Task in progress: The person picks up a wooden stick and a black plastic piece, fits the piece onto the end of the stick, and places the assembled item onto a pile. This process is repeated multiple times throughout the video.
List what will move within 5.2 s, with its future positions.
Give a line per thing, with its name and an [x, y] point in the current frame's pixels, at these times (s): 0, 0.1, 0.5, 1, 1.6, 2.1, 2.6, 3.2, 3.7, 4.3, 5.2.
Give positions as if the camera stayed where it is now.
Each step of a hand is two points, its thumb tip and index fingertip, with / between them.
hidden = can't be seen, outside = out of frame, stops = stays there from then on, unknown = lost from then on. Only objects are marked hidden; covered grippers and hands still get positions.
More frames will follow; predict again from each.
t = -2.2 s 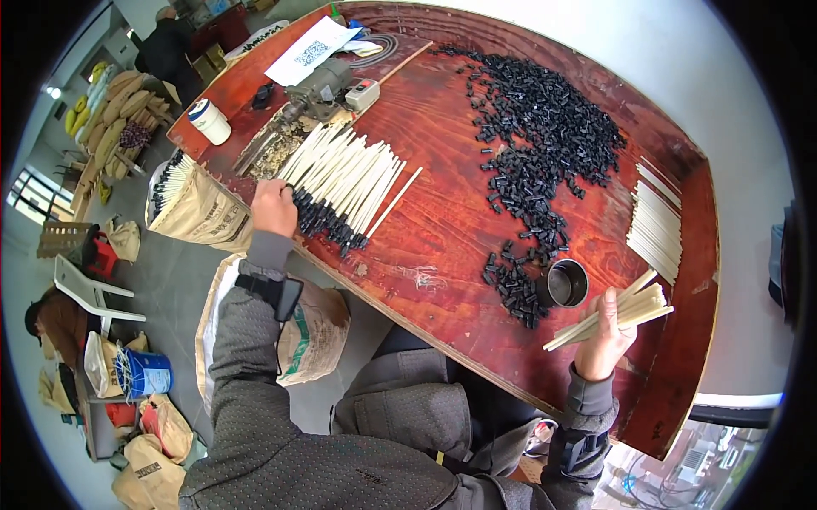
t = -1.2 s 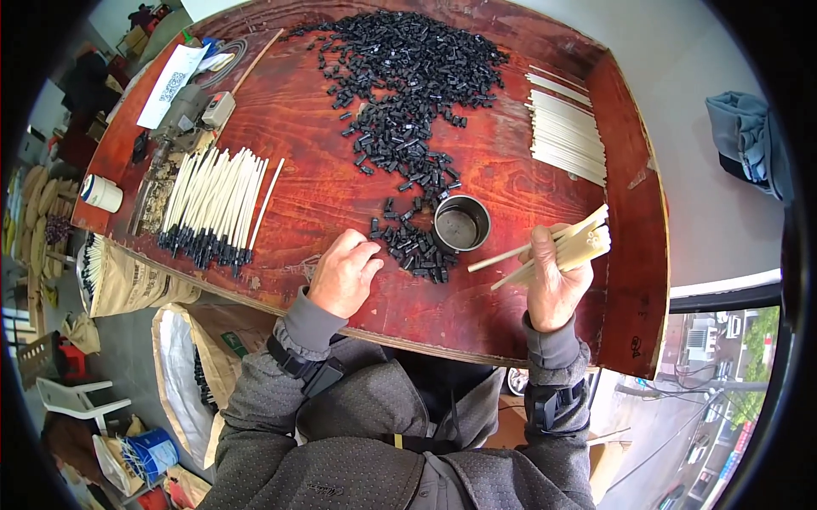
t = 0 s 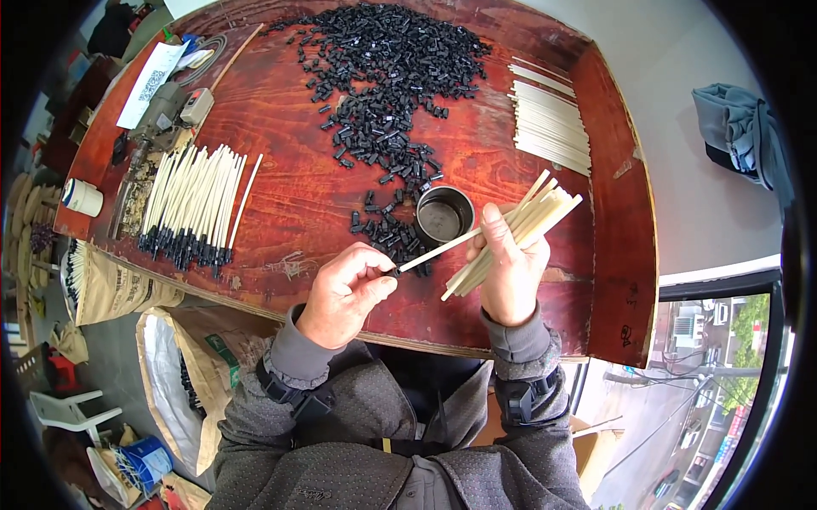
bundle of wooden sticks: [516, 237] [520, 238] [513, 244] [506, 236] [526, 230] [525, 236] [565, 227] [541, 228] [519, 244] [534, 240] [529, 243]
wooden stick: [467, 236] [469, 237] [456, 245] [365, 192] hidden hidden hidden hidden hidden hidden hidden
black plastic cap: [392, 272] [395, 273] [381, 272] [303, 247] hidden hidden hidden hidden hidden hidden hidden
wooden stick: hidden hidden hidden hidden hidden hidden [522, 217] [507, 217] [472, 243] [270, 166] hidden
black plastic cap: hidden hidden hidden hidden hidden hidden [390, 245] [385, 265] [401, 278] [238, 230] hidden
left hand: [392, 280]/[389, 270] [393, 283]/[391, 272] [381, 280]/[380, 273] [295, 256]/[290, 247] [298, 255]/[300, 241] [392, 269]/[391, 255] [383, 269]/[391, 257] [378, 270]/[380, 264] [400, 289]/[401, 277] [239, 239]/[235, 232] [371, 258]/[376, 246]
right hand: [490, 209]/[488, 217] [491, 210]/[491, 217] [473, 222]/[477, 225] [474, 216]/[474, 218] [506, 216]/[508, 211] [504, 227]/[513, 229] [529, 203]/[531, 210] [509, 204]/[512, 211] [487, 218]/[489, 227] [510, 217]/[506, 219] [500, 229]/[504, 233]

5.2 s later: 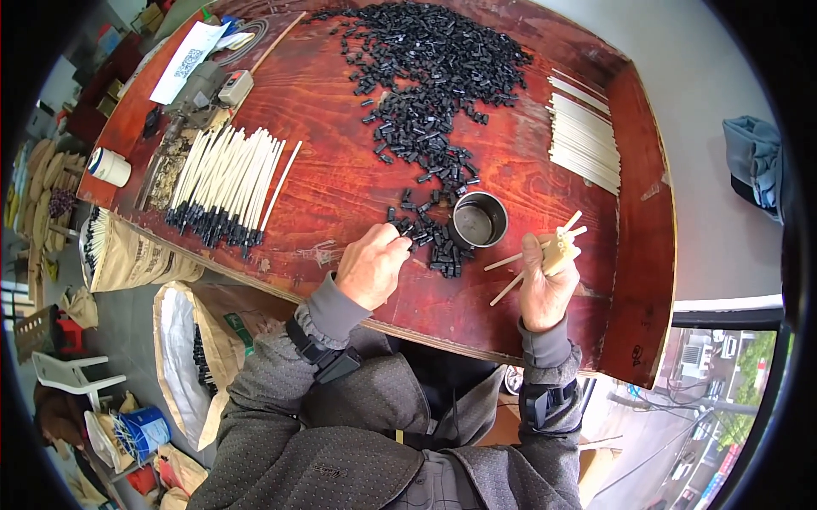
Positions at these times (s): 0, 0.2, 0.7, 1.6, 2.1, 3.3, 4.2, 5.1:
bundle of wooden sticks: [554, 255] [579, 259] [559, 223] [543, 276] [560, 250] [557, 243] [567, 246] [555, 267]
wooden stick: [534, 250] [552, 248] [534, 216] [508, 258] [284, 156] hidden hidden hidden
black plastic cap: [410, 244] [404, 258] [404, 258] [420, 270] [248, 213] hidden hidden hidden
wooden stick: hidden hidden hidden hidden hidden [541, 243] [522, 237] [510, 255]
black plastic cap: hidden hidden hidden hidden hidden [383, 242] [406, 246] [424, 270]
left hand: [400, 254]/[406, 243] [397, 260]/[402, 251] [402, 264]/[411, 251] [410, 268]/[413, 263] [250, 222]/[247, 225] [381, 247]/[383, 237] [402, 256]/[405, 242] [410, 268]/[413, 259]
right hand: [528, 239]/[532, 243] [552, 233]/[553, 236] [528, 203]/[535, 205] [518, 239]/[511, 242] [539, 225]/[534, 231] [532, 227]/[541, 229] [545, 215]/[540, 222] [533, 233]/[529, 240]

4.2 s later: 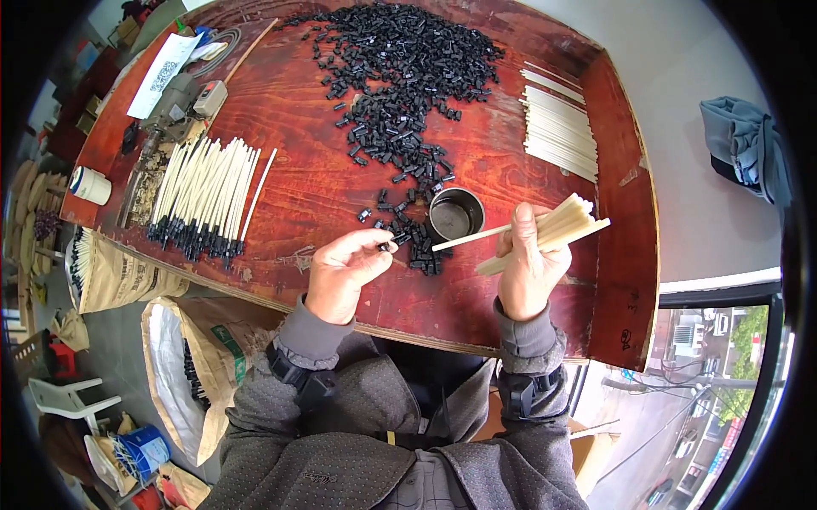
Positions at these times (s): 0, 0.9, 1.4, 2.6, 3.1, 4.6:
bundle of wooden sticks: [546, 236] [536, 257] [534, 238] [536, 238] [553, 250] [544, 271]
wooden stick: [500, 229] [489, 248] [381, 187] hidden hidden hidden
black plastic cap: [386, 246] [404, 269] [320, 241] hidden hidden hidden
wooden stick: hidden hidden hidden hidden [532, 246] [490, 260]
left hand: [382, 256]/[384, 242] [390, 268]/[393, 259] [318, 250]/[313, 245] [415, 274]/[419, 261] [406, 284]/[413, 272] [401, 279]/[406, 276]
right hand: [522, 206]/[518, 213] [510, 225]/[508, 232] [504, 221]/[508, 218] [520, 225]/[525, 227] [533, 231]/[535, 241] [528, 232]/[521, 248]

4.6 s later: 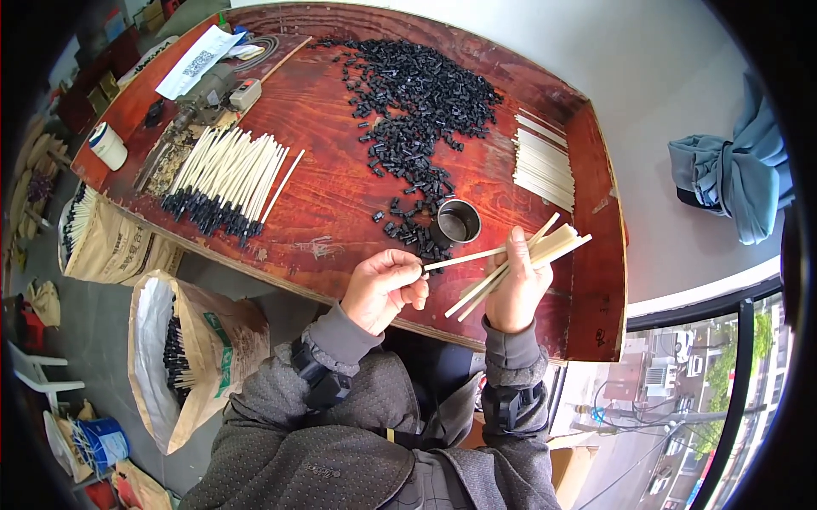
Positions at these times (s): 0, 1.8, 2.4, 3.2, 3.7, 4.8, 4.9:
bundle of wooden sticks: [531, 261] [521, 316] [495, 308] [540, 264] [547, 249] [541, 223] [516, 213]
wooden stick: [488, 252] [496, 307] [468, 296] [266, 156] hidden hidden hidden
black plastic cap: [420, 269] [449, 330] [427, 320] [233, 203] hidden hidden hidden
left hand: [411, 266]/[416, 265] [448, 332]/[445, 324] [426, 321]/[424, 313] [235, 210]/[232, 202] [260, 200]/[258, 188] [394, 249]/[397, 239] [393, 247]/[394, 239]
right hand: [519, 229]/[512, 244] [506, 284]/[510, 303] [475, 277]/[477, 293] [540, 233]/[530, 239] [543, 226]/[536, 228] [517, 208]/[523, 209] [502, 204]/[508, 206]

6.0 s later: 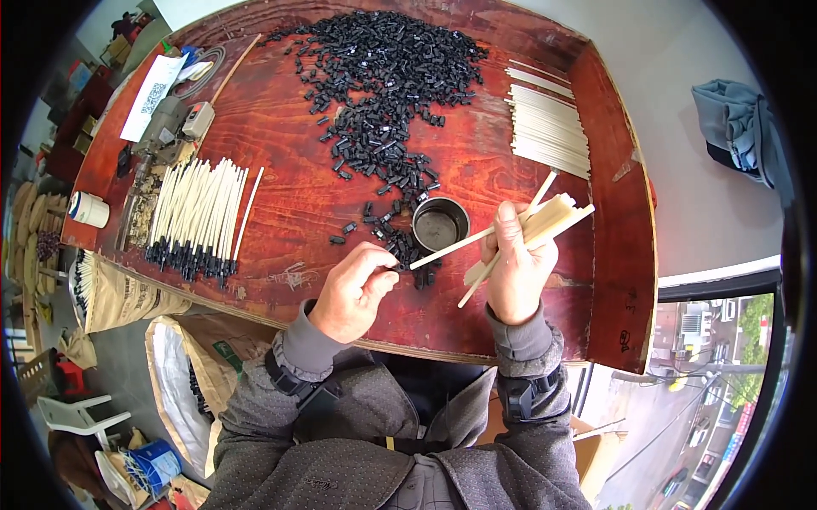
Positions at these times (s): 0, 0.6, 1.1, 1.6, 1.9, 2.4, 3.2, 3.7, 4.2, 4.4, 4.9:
bundle of wooden sticks: [531, 235] [512, 249] [535, 254] [529, 251] [548, 255] [568, 252] [523, 236] [492, 248] [504, 250] [507, 240] [519, 248]
wooden stick: [475, 238] [462, 252] [267, 184] hidden hidden hidden hidden hidden hidden hidden hidden
black plastic cap: [397, 266] [394, 286] [239, 243] hidden hidden hidden hidden hidden hidden hidden hidden
wooden stick: hidden hidden hidden hidden [532, 254] [541, 238] [481, 237] [468, 236] [247, 205] stops
black plastic cap: hidden hidden hidden hidden [341, 244] [337, 255] [405, 275] [395, 271] hidden hidden hidden
left hand: [390, 275]/[389, 263] [393, 289]/[391, 283] [241, 252]/[238, 249] [287, 249]/[289, 236] [334, 249]/[338, 239] [333, 258]/[332, 250] [403, 286]/[401, 274] [392, 277]/[388, 267] [231, 253]/[226, 248] [241, 252]/[237, 246] [350, 242]/[349, 231]
right hand: [506, 206]/[502, 212] [467, 231]/[467, 237] [517, 223]/[510, 226] [517, 230]/[510, 228] [528, 238]/[523, 240] [529, 226]/[528, 233] [497, 211]/[491, 221] [464, 225]/[462, 233] [502, 215]/[494, 234] [494, 217]/[489, 235] [502, 222]/[496, 236]

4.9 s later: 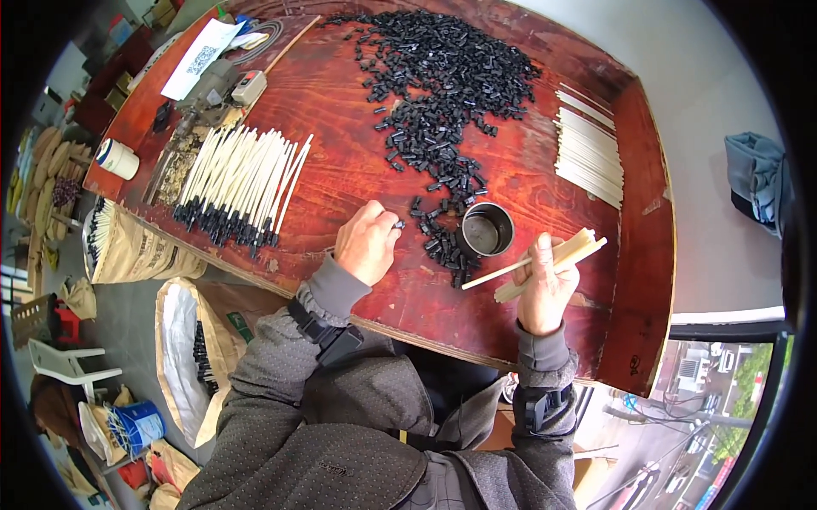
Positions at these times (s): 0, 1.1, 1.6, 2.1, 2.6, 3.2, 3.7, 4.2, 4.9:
bundle of wooden sticks: [557, 263] [555, 256] [558, 266] [563, 260] [569, 266] [580, 262] [536, 221] [570, 258] [545, 266]
wooden stick: [523, 263] [512, 259] [333, 151] [205, 164] hidden hidden hidden hidden hidden
black plastic cap: [398, 224] [442, 282] [286, 202] [187, 204] hidden hidden hidden hidden hidden
wooden stick: hidden hidden hidden hidden hidden [560, 258] [531, 219] [526, 257] [504, 262]
left hand: [392, 232]/[393, 222] [440, 290]/[439, 281] [286, 211]/[283, 204] [181, 202]/[179, 198] [399, 262]/[408, 249] [434, 291]/[442, 285] [430, 290]/[434, 281] [437, 286]/[442, 279] [429, 282]/[439, 269]
right hand: [546, 236]/[536, 248] [534, 228]/[527, 241] [552, 234]/[547, 239] [561, 231]/[555, 237] [564, 243]/[561, 244] [557, 244]/[559, 249] [529, 210]/[536, 204] [561, 231]/[546, 245] [527, 246]/[521, 248]

